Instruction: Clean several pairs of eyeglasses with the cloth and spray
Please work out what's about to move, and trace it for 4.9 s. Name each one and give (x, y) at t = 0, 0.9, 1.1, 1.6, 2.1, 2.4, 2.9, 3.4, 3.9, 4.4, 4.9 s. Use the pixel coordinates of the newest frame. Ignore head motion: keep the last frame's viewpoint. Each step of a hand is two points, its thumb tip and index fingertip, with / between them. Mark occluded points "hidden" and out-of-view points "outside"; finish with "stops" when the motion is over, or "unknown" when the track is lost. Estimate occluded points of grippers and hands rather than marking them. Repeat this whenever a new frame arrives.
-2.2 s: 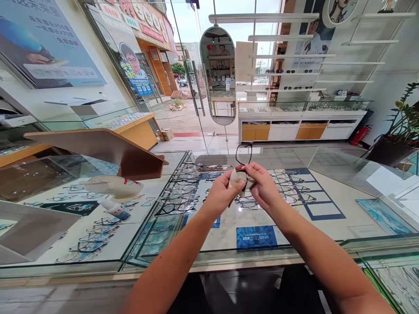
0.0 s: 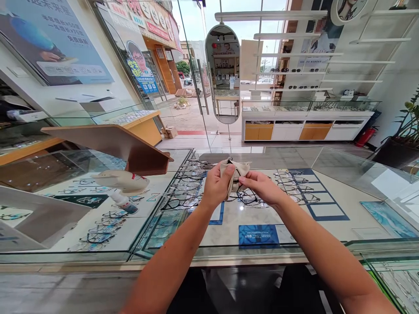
black rectangular eyeglasses: (240, 182) (241, 184) (248, 180) (240, 182) (252, 167) (267, 124) (275, 120) (276, 126) (246, 97) stops
beige cleaning cloth: (234, 174) (235, 175) (237, 173) (235, 173) (226, 164) (220, 144) (223, 133) (231, 136) (205, 127) (205, 128) (209, 130)
left hand: (234, 165)/(235, 170) (234, 166)/(234, 172) (234, 167)/(240, 168) (238, 169)/(236, 169) (212, 149)/(217, 151) (227, 117)/(222, 138) (259, 138)/(243, 79) (261, 140)/(251, 103) (236, 117)/(213, 83) (231, 114)/(204, 87) (230, 115)/(210, 92)
right hand: (238, 178)/(234, 181) (240, 180)/(237, 183) (245, 174)/(245, 181) (240, 180)/(239, 183) (255, 163)/(256, 170) (271, 122)/(271, 133) (278, 123)/(275, 136) (275, 124)/(276, 131) (272, 120)/(288, 83) (270, 119)/(284, 85) (272, 118)/(286, 79)

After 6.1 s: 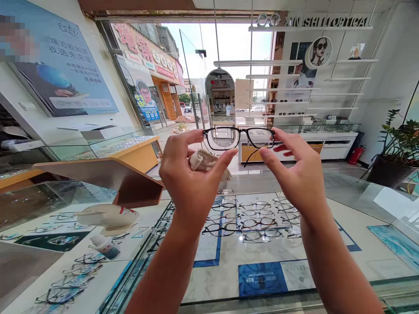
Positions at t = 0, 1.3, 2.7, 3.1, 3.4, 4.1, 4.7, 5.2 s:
black rectangular eyeglasses: (240, 138) (243, 137) (244, 138) (243, 137) (238, 137) (248, 142) (249, 143) (246, 145)
beige cleaning cloth: (208, 166) (210, 164) (212, 164) (217, 163) (216, 164) (214, 165) (216, 167) (215, 172)
left hand: (235, 151)/(206, 134) (236, 151)/(210, 136) (237, 150)/(211, 138) (239, 149)/(218, 136) unknown
right hand: (261, 151)/(267, 129) (265, 149)/(274, 123) (262, 150)/(272, 127) (258, 156)/(275, 120) (257, 156)/(271, 119) (287, 134)/(278, 130) (286, 133)/(282, 133) (280, 134)/(275, 137)

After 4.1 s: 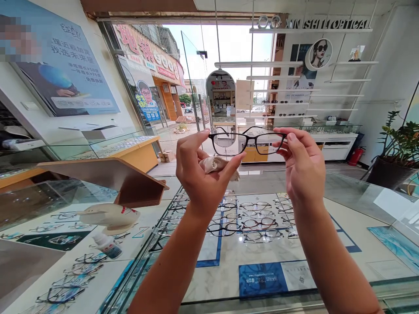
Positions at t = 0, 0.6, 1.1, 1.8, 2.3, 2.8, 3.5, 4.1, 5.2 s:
black rectangular eyeglasses: (250, 143) (251, 144) (248, 146) (241, 134) (248, 142) (243, 147) (252, 193) (251, 198) hidden
black round eyeglasses: (222, 229) (222, 229) (222, 229) (222, 229) (222, 229) (222, 229) (222, 229) (222, 229) (230, 224)
beige cleaning cloth: (217, 166) (219, 168) (218, 172) (218, 172) (232, 190) (212, 172) (224, 175) (230, 195) (210, 222)
left hand: (242, 155)/(209, 134) (246, 157)/(211, 138) (253, 159)/(205, 140) (228, 140)/(213, 136) (245, 146)/(253, 158) (231, 146)/(219, 148) (239, 170)/(232, 161) (243, 197)/(234, 200) (228, 224)/(226, 223)
right hand: (289, 136)/(280, 131) (287, 135)/(283, 134) (281, 135)/(276, 138) (285, 141)/(276, 136) (252, 162)/(254, 160) (248, 165)/(252, 166) (257, 194)/(258, 199) (253, 199)/(256, 200) (252, 181)/(270, 189)

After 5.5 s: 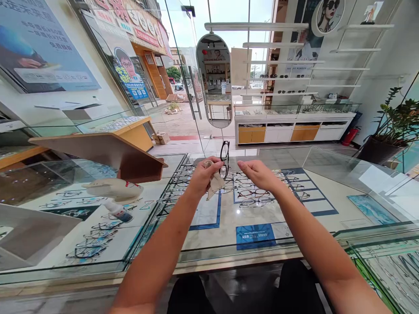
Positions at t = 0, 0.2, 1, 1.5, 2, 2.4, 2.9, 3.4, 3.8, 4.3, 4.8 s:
black round eyeglasses: (225, 160) (231, 163) (234, 166) (233, 164) (236, 168) (236, 169) (227, 163) (233, 164) (236, 166) (244, 162) (239, 171)
beige cleaning cloth: (215, 181) (220, 183) (226, 183) (224, 182) (229, 184) (227, 182) (222, 179) (227, 180) stops
left hand: (225, 164)/(220, 166) (231, 165)/(225, 169) (238, 172)/(233, 170) (237, 171)/(233, 168) (240, 174)/(237, 172) (241, 174)/(237, 172) (231, 166)/(227, 165) (237, 172)/(232, 168) (241, 177)/(231, 170) (222, 170)/(221, 166) (233, 168)/(225, 166)
right hand: (238, 161)/(253, 173) (240, 162)/(247, 177) (237, 167)/(240, 174) (245, 161)/(247, 168) (243, 165)/(252, 157) (251, 168)/(251, 152) (253, 172)/(246, 160) (237, 169)/(234, 167) (234, 172)/(234, 171) (243, 164)/(241, 166) (239, 175)/(238, 177)

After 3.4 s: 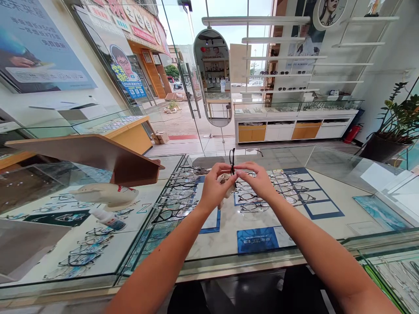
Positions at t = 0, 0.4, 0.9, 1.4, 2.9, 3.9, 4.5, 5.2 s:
black round eyeglasses: (233, 167) (236, 169) (244, 165) (239, 176) (256, 162) (244, 174) (248, 168) (250, 167)
beige cleaning cloth: (227, 183) (228, 181) (224, 184) (227, 183) (238, 170) (227, 188) (228, 182) (68, 288)
left hand: (237, 174)/(231, 170) (241, 180)/(230, 173) (221, 173)/(220, 167) (232, 171)/(224, 168) (227, 165)/(229, 166) (231, 172)/(228, 172) (228, 167)/(224, 169) (73, 249)/(67, 248)
right hand: (237, 171)/(234, 169) (234, 175)/(234, 173) (244, 166)/(241, 168) (239, 178)/(239, 180) (256, 162)/(254, 164) (244, 175)/(243, 177) (249, 171)/(246, 170) (250, 169)/(250, 168)

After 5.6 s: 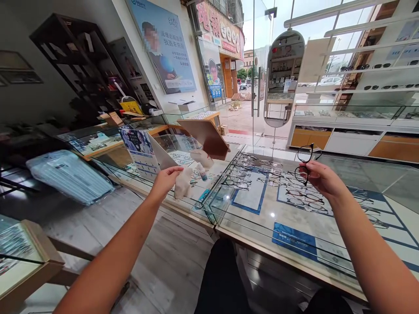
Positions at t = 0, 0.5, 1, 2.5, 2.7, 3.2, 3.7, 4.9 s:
black round eyeglasses: (304, 164) (305, 164) (312, 157) (286, 169) (286, 169) (290, 168) stops
beige cleaning cloth: (183, 181) (213, 173) (247, 164) (270, 175) (271, 174) (222, 169) hidden hidden
small white spray bottle: (200, 171) (202, 174) (238, 149) (271, 163) (272, 163) (221, 157) (199, 167) (209, 167)
left hand: (184, 171)/(185, 170) (210, 173)/(205, 174) (244, 154)/(242, 149) (278, 157)/(272, 168) (276, 155)/(274, 169) (224, 153)/(223, 159) (205, 170)/(201, 170) unknown
right hand: (304, 165)/(303, 165) (305, 164)/(304, 165) (313, 158)/(309, 159) (287, 167)/(284, 173) (287, 168)/(283, 173) (292, 166)/(289, 171) (291, 168)/(287, 170) (293, 166)/(291, 169)

